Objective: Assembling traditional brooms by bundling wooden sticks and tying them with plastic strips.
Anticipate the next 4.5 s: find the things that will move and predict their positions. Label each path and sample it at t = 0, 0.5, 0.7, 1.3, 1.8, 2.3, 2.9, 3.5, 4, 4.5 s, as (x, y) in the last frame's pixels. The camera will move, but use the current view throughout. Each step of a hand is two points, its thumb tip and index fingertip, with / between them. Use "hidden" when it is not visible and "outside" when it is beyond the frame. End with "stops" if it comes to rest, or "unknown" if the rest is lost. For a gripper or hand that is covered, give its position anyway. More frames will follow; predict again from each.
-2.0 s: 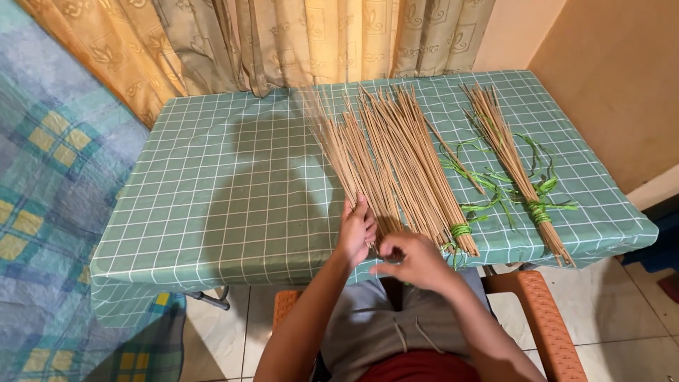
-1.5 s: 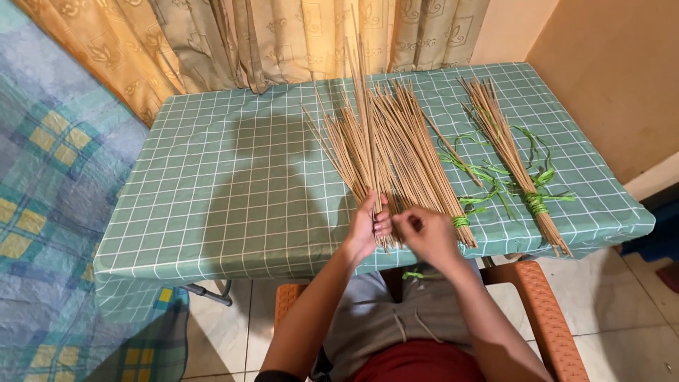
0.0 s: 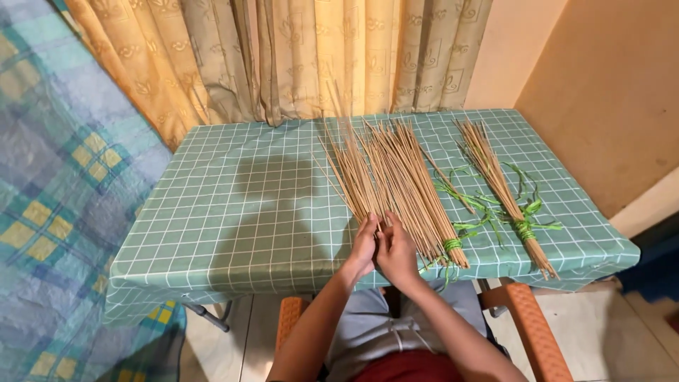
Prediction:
left hand: (375, 215)/(386, 218) (381, 214)/(386, 222) (377, 217)/(380, 225) (373, 213)/(382, 219) (370, 207)/(381, 220) (388, 218)/(373, 216) (369, 208)/(374, 216) (358, 205)/(381, 214) (381, 215)/(380, 220) (380, 211)/(380, 225)
right hand: (378, 235)/(383, 212) (378, 240)/(384, 232) (396, 238)/(398, 235) (413, 240)/(415, 217) (396, 240)/(402, 221) (383, 243)/(383, 238) (395, 251)/(397, 233) (398, 243)/(400, 223) (379, 255)/(378, 242) (385, 272)/(391, 254)

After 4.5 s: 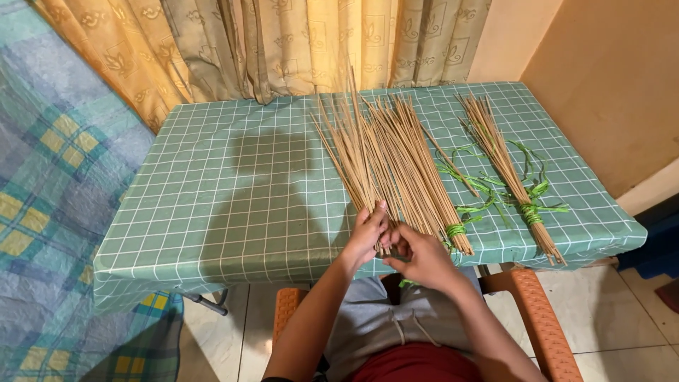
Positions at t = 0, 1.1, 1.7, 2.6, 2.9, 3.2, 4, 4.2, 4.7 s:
untied bunch of thin wooden sticks: (360, 164) (358, 158) (360, 155) (362, 155) (358, 160) (362, 160) (357, 157) (356, 154) (357, 150)
left hand: (382, 197)/(382, 213) (363, 195)/(379, 207) (363, 194)/(379, 206) (382, 200)/(379, 209) (385, 204)/(381, 212) (386, 201)/(385, 209) (358, 194)/(378, 209) stops
right hand: (387, 263)/(394, 244) (410, 219)/(409, 197) (409, 219)/(408, 202) (381, 234)/(386, 219) (377, 262)/(386, 246) (381, 255)/(382, 247) (395, 223)/(395, 203) (408, 218)/(408, 194) (390, 224)/(391, 203)

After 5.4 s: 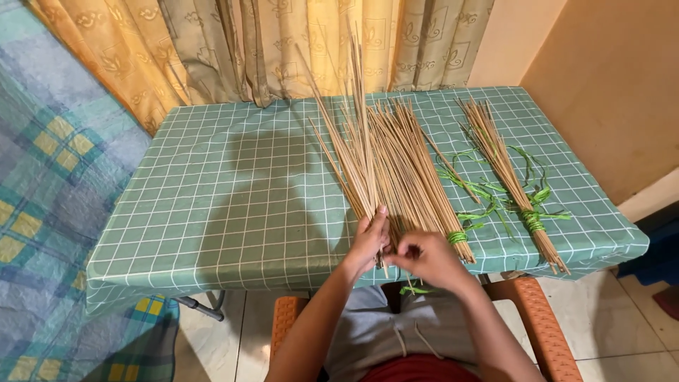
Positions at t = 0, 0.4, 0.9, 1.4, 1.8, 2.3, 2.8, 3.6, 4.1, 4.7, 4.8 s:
untied bunch of thin wooden sticks: (362, 164) (361, 163) (352, 162) (349, 162) (347, 165) (350, 168) (352, 158) (353, 164) (343, 170) stops
left hand: (382, 202)/(383, 230) (379, 204)/(384, 223) (349, 203)/(376, 217) (349, 204)/(375, 217) (350, 204)/(374, 216) (354, 203)/(378, 215) (368, 204)/(379, 217) (376, 207)/(380, 212) (347, 202)/(373, 212) stops
right hand: (392, 261)/(399, 262) (380, 274)/(391, 268) (392, 242)/(395, 230) (398, 236)/(392, 217) (415, 206)/(415, 193) (424, 222)/(429, 224) (376, 253)/(378, 237) (385, 276)/(393, 269) (398, 298)/(395, 279) (437, 238)/(437, 232) (447, 234)/(449, 230)

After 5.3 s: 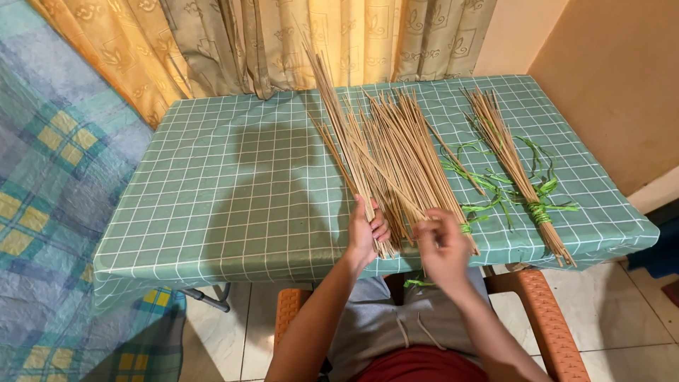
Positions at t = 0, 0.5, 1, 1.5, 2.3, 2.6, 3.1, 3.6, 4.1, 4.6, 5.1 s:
left hand: (352, 196)/(375, 206) (383, 197)/(374, 203) (379, 202)/(375, 209) (379, 202)/(379, 210) (387, 200)/(373, 202) (382, 195)/(382, 204) (372, 187)/(372, 196) (361, 189)/(375, 204) (364, 191)/(375, 204) (382, 200)/(375, 204) (372, 189)/(374, 201)
right hand: (423, 228)/(427, 214) (391, 236)/(388, 234) (416, 214)/(422, 212) (430, 204)/(430, 203) (383, 240)/(383, 240) (382, 247)/(383, 240) (386, 253)/(388, 247) (400, 232)/(400, 216) (426, 214)/(428, 190) (377, 242)/(384, 228) (378, 253)/(392, 243)

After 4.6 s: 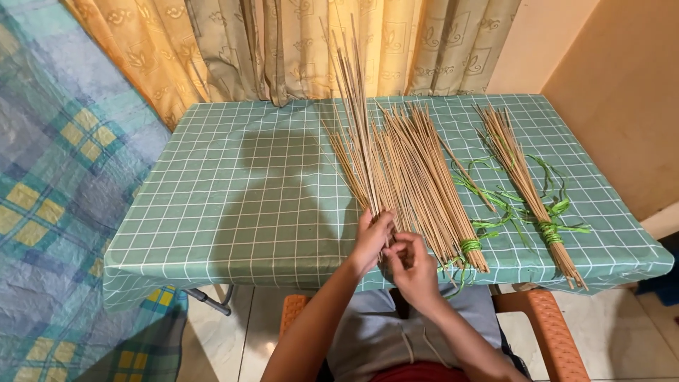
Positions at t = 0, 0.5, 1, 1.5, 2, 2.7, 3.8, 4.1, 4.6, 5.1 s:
untied bunch of thin wooden sticks: (364, 154) (364, 162) (363, 158) (363, 156) (361, 155) (355, 170) (368, 168) (369, 168) (380, 160) (372, 165)
left hand: (394, 210)/(386, 214) (384, 199)/(385, 211) (358, 198)/(380, 214) (366, 198)/(382, 214) (391, 206)/(372, 208) (389, 207)/(385, 214) (393, 211)/(387, 216) (393, 210)/(386, 216) (399, 210)/(392, 214) (389, 214)/(387, 214)
right hand: (386, 252)/(394, 239) (387, 263)/(402, 254) (415, 237)/(413, 219) (429, 232)/(433, 211) (384, 260)/(384, 247) (388, 263)/(394, 258) (446, 229)/(443, 210) (446, 224)/(446, 195) (399, 233)/(401, 226) (399, 281)/(397, 250)

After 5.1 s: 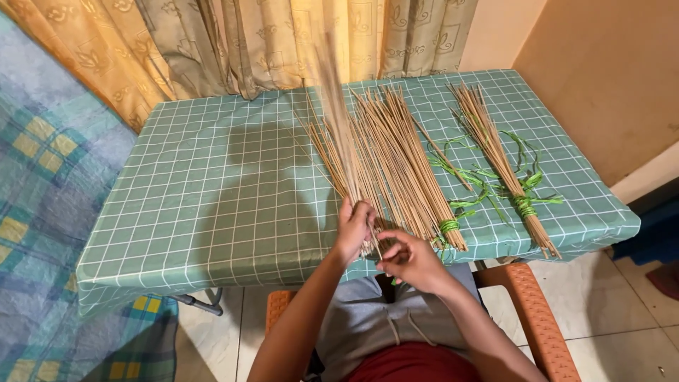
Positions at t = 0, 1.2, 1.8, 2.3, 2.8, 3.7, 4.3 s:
untied bunch of thin wooden sticks: (345, 154) (309, 156) (325, 153) (326, 150) (328, 140) (329, 142) (325, 148)
green plastic strip: (468, 177) (468, 177) (468, 177) (468, 177) (466, 175) (492, 118) (463, 160)
left hand: (366, 202)/(364, 202) (342, 186)/(339, 197) (345, 186)/(356, 196) (334, 188)/(357, 198) stops
right hand: (380, 268)/(377, 237) (382, 251)/(377, 246) (372, 253)/(375, 249) (369, 258)/(376, 251) (480, 169)/(472, 162) (490, 98)/(490, 92) (482, 177)/(484, 150)

